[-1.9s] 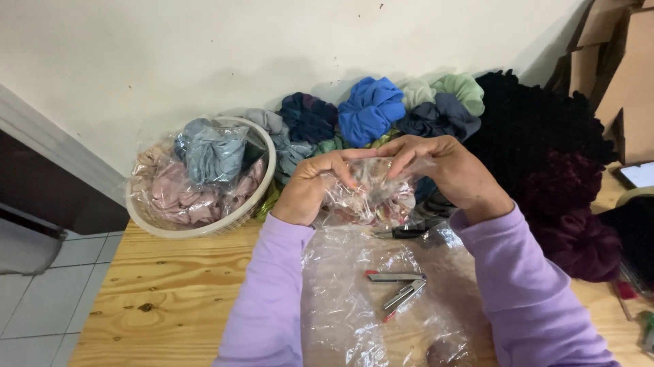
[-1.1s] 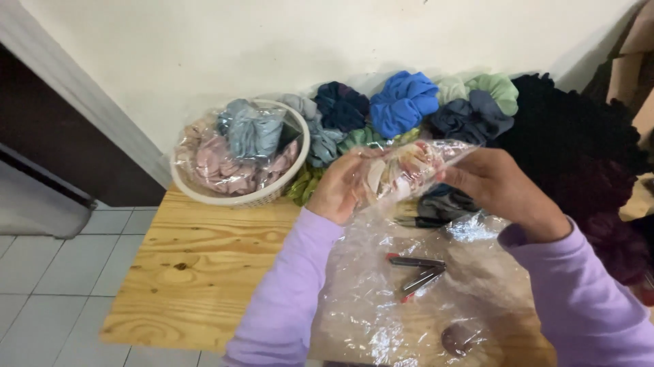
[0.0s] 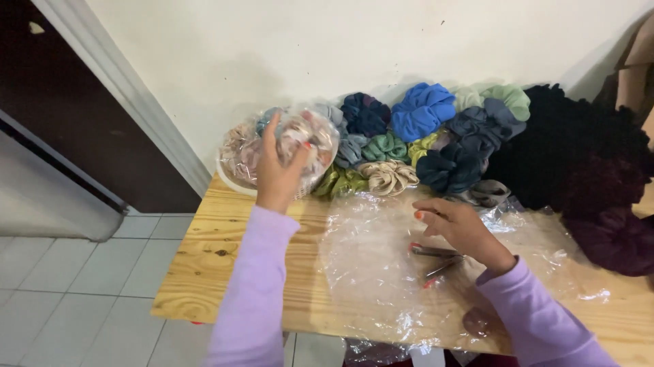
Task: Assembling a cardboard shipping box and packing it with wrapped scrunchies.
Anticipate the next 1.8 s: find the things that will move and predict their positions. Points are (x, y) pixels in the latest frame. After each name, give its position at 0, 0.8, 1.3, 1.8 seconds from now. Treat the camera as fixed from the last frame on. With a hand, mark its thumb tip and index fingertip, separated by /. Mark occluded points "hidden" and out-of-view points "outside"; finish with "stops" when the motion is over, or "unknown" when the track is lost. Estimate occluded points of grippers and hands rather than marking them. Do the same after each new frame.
floral scrunchie in clear wrapper: (307, 143) (314, 135) (319, 136) (323, 132)
left hand: (311, 147)/(281, 108) (315, 141)/(312, 113) (327, 154)/(323, 141) (339, 153)/(317, 108)
right hand: (419, 214)/(412, 204) (427, 223)/(418, 216) (425, 227)/(418, 221) (427, 228)/(420, 222)

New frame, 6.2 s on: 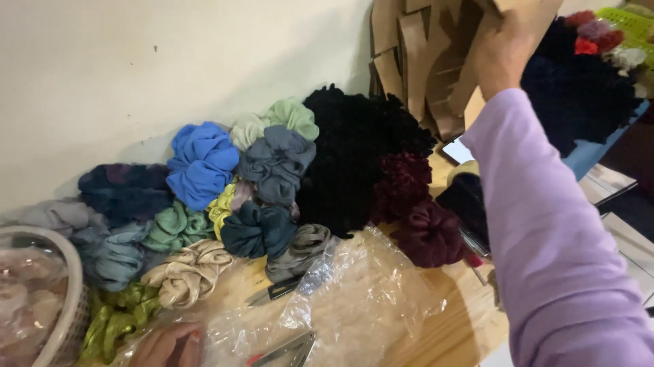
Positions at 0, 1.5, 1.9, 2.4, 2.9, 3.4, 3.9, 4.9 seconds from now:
brown cardboard mailer box: (516, 36) outside outside (271, 350) outside (268, 350) (261, 339) (275, 338)
metal stapler with red tips: (289, 353) hidden hidden (393, 287) (377, 327) stops
left hand: (192, 335)/(199, 324) outside outside outside outside outside outside outside
right hand: (497, 10)/(496, 28) (330, 291)/(316, 279) (357, 345)/(343, 318) (409, 292)/(402, 277) outside outside outside (403, 334)/(396, 304)

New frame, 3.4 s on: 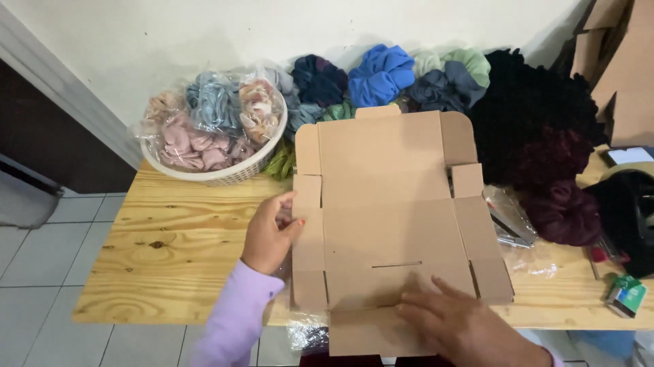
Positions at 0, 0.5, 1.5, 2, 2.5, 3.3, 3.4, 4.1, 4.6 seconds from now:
brown cardboard mailer box: (390, 219) (394, 206) (391, 221) (387, 220) (389, 219) (388, 224) (387, 218) (393, 223) (390, 219)
left hand: (300, 222)/(295, 193) (311, 284)/(314, 263) (343, 262)/(328, 265) (343, 263)/(328, 265) (336, 259)/(325, 264) (324, 256)/(324, 263) (318, 255)/(317, 262) (345, 282)/(328, 268) (332, 261)/(330, 258)
right hand: (424, 329)/(400, 310) (434, 259)/(429, 255) (497, 268)/(498, 247) (496, 262)/(499, 247) (477, 270)/(464, 272) (505, 264)/(498, 256) (507, 254)/(501, 251) (492, 253)/(486, 247) (463, 275)/(455, 255)

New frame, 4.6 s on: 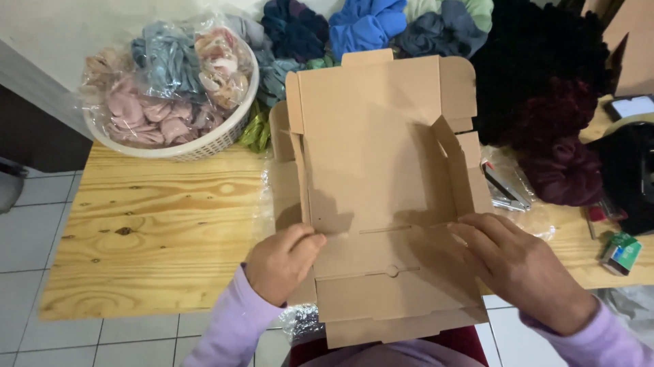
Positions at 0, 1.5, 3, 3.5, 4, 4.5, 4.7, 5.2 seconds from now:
floral scrunchie in clear wrapper: (223, 67) (223, 67) (223, 67) (257, 43) (364, 182) (352, 196) (348, 191) (336, 192)
brown cardboard mailer box: (380, 192) (380, 168) (368, 176) (365, 172) (375, 166) (380, 167) (380, 168) (383, 173)
left hand: (318, 241)/(315, 238) (352, 277)/(335, 216) (317, 258)/(325, 249) (316, 259)/(325, 251) (319, 257)/(327, 252) (330, 256)/(329, 247) stops
right hand: (460, 249)/(452, 228) (449, 266)/(437, 206) (169, 70)/outside (249, 44)/(262, 2) (373, 189)/(344, 143) (366, 190)/(348, 143) (359, 199)/(358, 141) (346, 246)/(318, 200)

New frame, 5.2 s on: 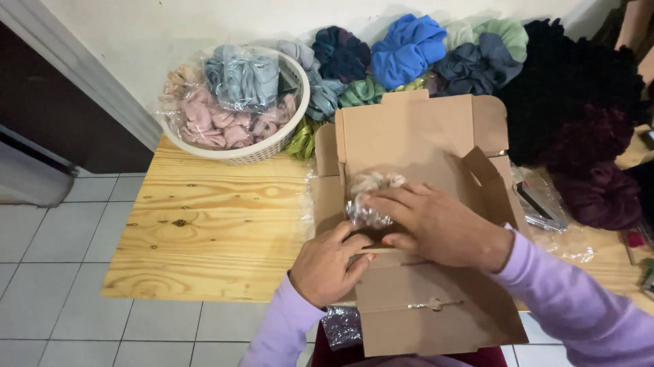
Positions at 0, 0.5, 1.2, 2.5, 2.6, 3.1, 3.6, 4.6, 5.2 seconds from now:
floral scrunchie in clear wrapper: (374, 198) (372, 211) (385, 212) (386, 211) (388, 213) (386, 214) (390, 214) (383, 214) (376, 212)
light blue scrunchie in clear wrapper: (246, 79) (246, 79) (246, 79) (317, 70) (376, 99) (447, 204) (450, 219) (454, 211) (450, 210)
left hand: (371, 256)/(367, 247) (375, 258)/(371, 209) (379, 260)/(387, 196) (379, 255)/(383, 194) (382, 257)/(385, 195) (398, 239)/(386, 201) (402, 241)/(397, 193) (384, 219)/(361, 151) (384, 220)/(350, 189)
right hand: (385, 245)/(362, 201) (386, 234)/(370, 202) (303, 108)/(298, 97) (333, 85)/(323, 70) (396, 113)/(387, 103) (458, 221)/(442, 168) (445, 208)/(455, 180) (456, 238)/(475, 162) (458, 237)/(468, 171)

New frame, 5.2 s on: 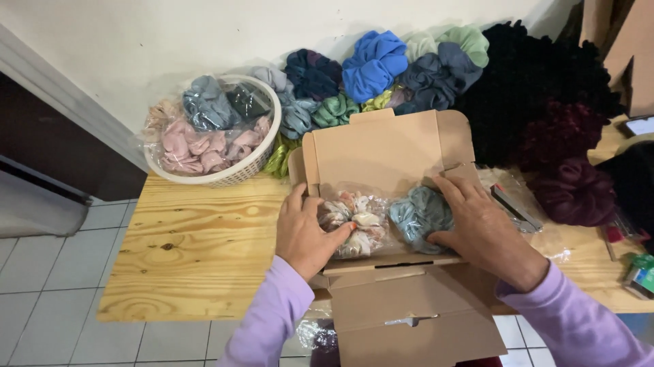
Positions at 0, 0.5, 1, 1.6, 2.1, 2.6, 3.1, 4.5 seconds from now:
floral scrunchie in clear wrapper: (354, 223) (352, 222) (350, 214) (361, 243) (361, 240) (360, 239) (360, 232) (365, 262)
light blue scrunchie in clear wrapper: (421, 217) (417, 221) (416, 223) (420, 234) stops
brown cardboard mailer box: (388, 194) (389, 196) (389, 198) (387, 207) (389, 211) (391, 214) (389, 213) (377, 224)
left hand: (355, 231)/(321, 203) (348, 225)/(326, 187) (336, 216)/(330, 193) (353, 245)/(345, 206) (361, 240)/(340, 197) (359, 239)/(337, 196) (357, 228)/(320, 168) (423, 226)/(412, 222)
right hand: (429, 243)/(434, 178) (429, 243)/(426, 181) (426, 241)/(426, 183) (434, 235)/(424, 199) (428, 238)/(421, 211) (454, 153)/(455, 133) (456, 182)/(451, 139) (446, 180)/(443, 151)

